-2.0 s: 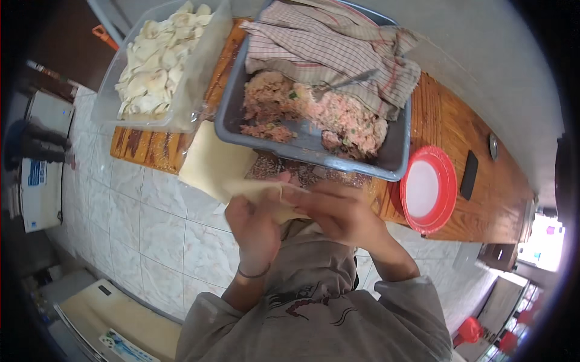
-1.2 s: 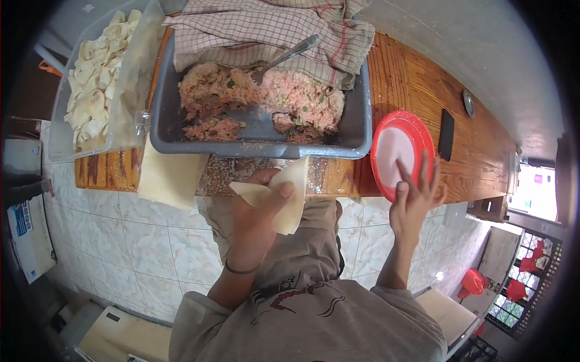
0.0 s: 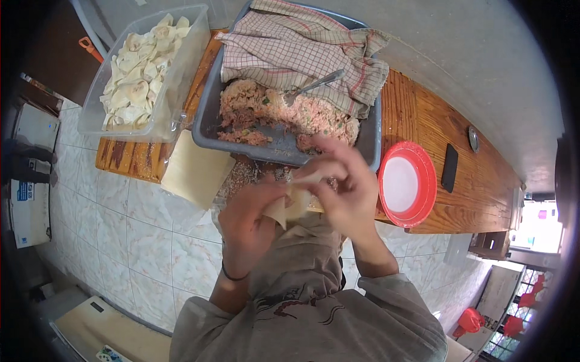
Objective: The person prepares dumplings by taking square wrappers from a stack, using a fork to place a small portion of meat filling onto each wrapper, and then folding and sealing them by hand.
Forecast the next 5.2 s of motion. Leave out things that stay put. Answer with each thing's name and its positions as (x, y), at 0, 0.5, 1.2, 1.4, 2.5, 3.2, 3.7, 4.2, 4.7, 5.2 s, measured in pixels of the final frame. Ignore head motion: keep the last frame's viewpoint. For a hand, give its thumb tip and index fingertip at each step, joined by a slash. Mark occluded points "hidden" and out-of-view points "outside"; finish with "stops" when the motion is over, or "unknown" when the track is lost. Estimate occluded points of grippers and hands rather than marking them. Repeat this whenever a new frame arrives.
square dumpling wrapper: (290, 201) (279, 250) hidden hidden hidden hidden hidden hidden hidden hidden
square dumpling wrapper: (197, 170) (197, 170) (197, 170) (197, 170) (188, 170) (149, 218) (189, 222) stops
metal fork: (314, 86) (314, 86) (314, 86) (314, 86) (314, 86) (304, 89) (299, 91) (309, 119) (320, 118) (324, 122)
left hand: (281, 209)/(271, 186) (283, 247)/(280, 211) (233, 176)/(211, 150) (234, 171)/(209, 145) (231, 169)/(228, 162) (127, 231)/(133, 193) (157, 229)/(171, 199) (152, 218)/(163, 186) (153, 225)/(162, 193) (153, 222)/(166, 182)
right hand: (302, 194)/(303, 151) (288, 238)/(273, 217) (277, 224)/(266, 206) (277, 205)/(272, 191) (283, 199)/(278, 186) (304, 197)/(289, 183) (308, 98)/(310, 95) (324, 116)/(327, 115) (331, 119)/(334, 118) (314, 124)/(320, 124)

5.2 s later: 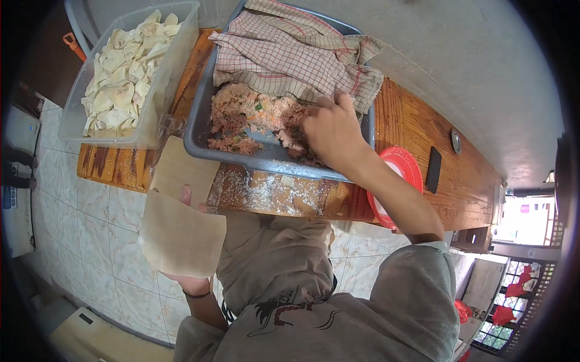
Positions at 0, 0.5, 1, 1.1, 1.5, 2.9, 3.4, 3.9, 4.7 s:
square dumpling wrapper: (182, 235) (190, 222) (197, 230) (195, 235) (196, 228) (192, 228) (201, 229) (232, 212) (227, 245)
metal fork: (323, 130) (331, 136) (331, 134) (331, 134) (331, 132) (340, 128) (343, 118) (316, 200) (315, 107)
left hand: (144, 236)/(156, 193) (143, 222)/(160, 177) (151, 227)/(172, 185) (151, 233)/(168, 193) (150, 226)/(171, 182) (151, 218)/(171, 181) (157, 215)/(186, 179) (191, 196)/(233, 156) (181, 220)/(229, 191)
right hand: (308, 130)/(314, 130) (341, 141)/(338, 134) (315, 136)/(317, 135) (299, 135)/(302, 135) (336, 142)/(327, 131) (347, 132)/(343, 127) (345, 122)/(343, 114) (320, 217)/(315, 200) (331, 110)/(325, 107)

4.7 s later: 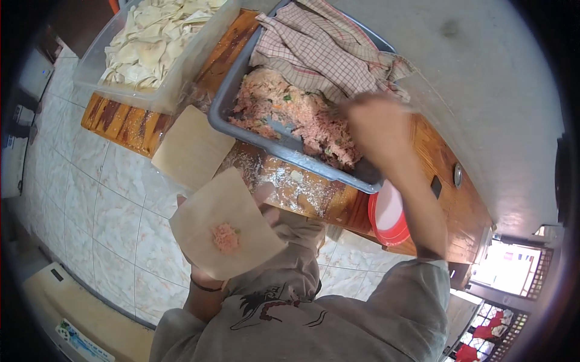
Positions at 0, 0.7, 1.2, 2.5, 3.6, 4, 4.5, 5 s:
square dumpling wrapper: (226, 227) (311, 223) (283, 224) (290, 196) (305, 215) (282, 187) (284, 187) (302, 180)
metal fork: (339, 110) (351, 115) stops
left hand: (183, 192)/(242, 171) (273, 172)/(341, 178) (229, 186)/(290, 183) (277, 198)/(283, 163) (308, 218)/(301, 187) (289, 180)/(286, 167) (290, 190)/(294, 166) (302, 189)/(306, 169)
right hand: (354, 116)/(349, 112) (386, 223)/(394, 212) (328, 217)/(340, 170) (316, 202)/(327, 187) (337, 209)/(341, 186) (373, 197)/(398, 178) (309, 192)/(369, 134) (324, 165)/(331, 131)

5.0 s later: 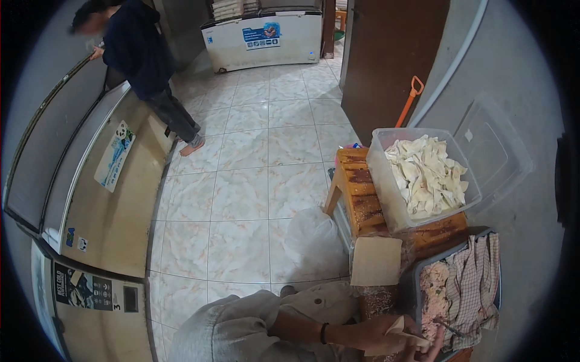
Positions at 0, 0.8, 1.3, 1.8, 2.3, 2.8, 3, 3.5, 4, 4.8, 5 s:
square dumpling wrapper: (404, 336) (391, 330) (395, 311) (398, 289) (401, 264) hidden hidden hidden hidden hidden hidden
metal fork: (450, 329) (450, 329) (450, 329) (450, 329) (450, 329) (441, 322) (438, 319) (432, 328) (430, 327) (428, 325) (440, 331)
left hand: (407, 339)/(414, 333) (394, 329)/(404, 319) (397, 336)/(408, 316) (390, 333)/(402, 311) (405, 262)/(427, 236) (378, 282)/(392, 257) (376, 281)/(391, 255) (375, 281)/(388, 257) (375, 284)/(388, 256) (369, 272)/(376, 262) (370, 269)/(375, 263)
right hand: (418, 340)/(439, 327) (402, 339)/(418, 323) (413, 333)/(418, 326) (418, 331)/(410, 324) (381, 355)/(403, 344) (446, 331)/(453, 325) (438, 328)/(440, 327) (439, 336)/(438, 336) (437, 333)/(440, 329) (431, 333)/(433, 330) (441, 338)/(444, 333)

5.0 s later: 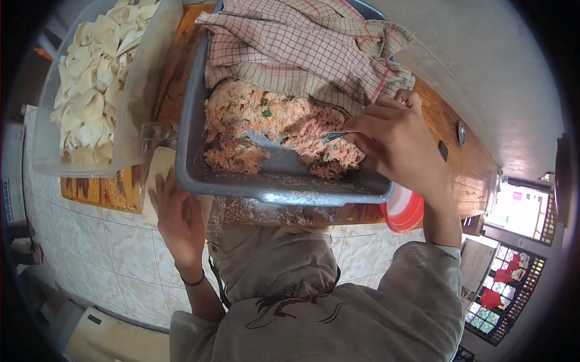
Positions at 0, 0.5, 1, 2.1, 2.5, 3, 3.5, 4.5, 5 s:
square dumpling wrapper: (172, 187) (163, 189) (179, 234) (164, 247) (162, 251) (169, 246) (167, 248) (171, 272) (172, 267)
metal fork: (343, 135) (278, 148) (298, 213) (326, 157) (346, 136) (351, 132) (305, 136) (302, 156) (277, 140)
left hand: (192, 198)/(185, 190) (144, 204)/(143, 199) (143, 247)/(148, 215) (130, 241)/(136, 197) (171, 213)/(137, 198) (210, 230)/(153, 191) (205, 223)/(155, 194) (139, 279)/(139, 227) (132, 269)/(138, 221)
right hand: (356, 140)/(352, 134) (297, 150)/(298, 145) (321, 240)/(305, 228) (342, 151)/(343, 149) (347, 141)/(357, 140) (371, 136)/(377, 137) (304, 143)/(303, 144) (320, 145)/(314, 143) (300, 147)/(299, 145)

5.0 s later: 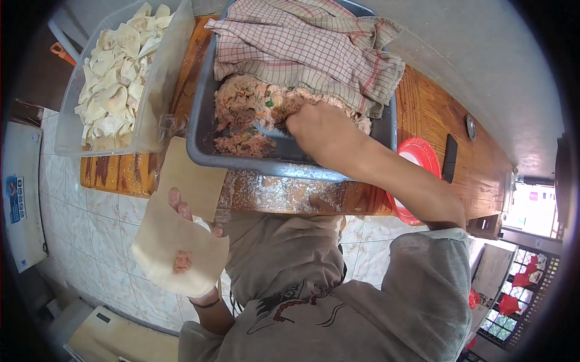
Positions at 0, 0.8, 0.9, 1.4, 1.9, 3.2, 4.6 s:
square dumpling wrapper: (179, 247) (237, 212) (245, 201) (242, 218) (267, 233) (269, 237) (316, 215)
metal fork: (283, 128) (333, 215) (383, 191) (333, 230) (299, 151) (275, 146) (275, 146)
left hand: (139, 244)/(151, 199) (187, 195)/(238, 132) (197, 184)/(257, 128) (182, 200)/(239, 149) (232, 200)/(278, 162) (196, 218)/(270, 161) (292, 225)/(275, 182)
right hand: (304, 133)/(304, 132) (374, 231)/(347, 205) (404, 229)/(392, 186) (353, 235)/(340, 222) (314, 200)/(306, 152) (298, 222)/(294, 162) (311, 241)/(319, 179)

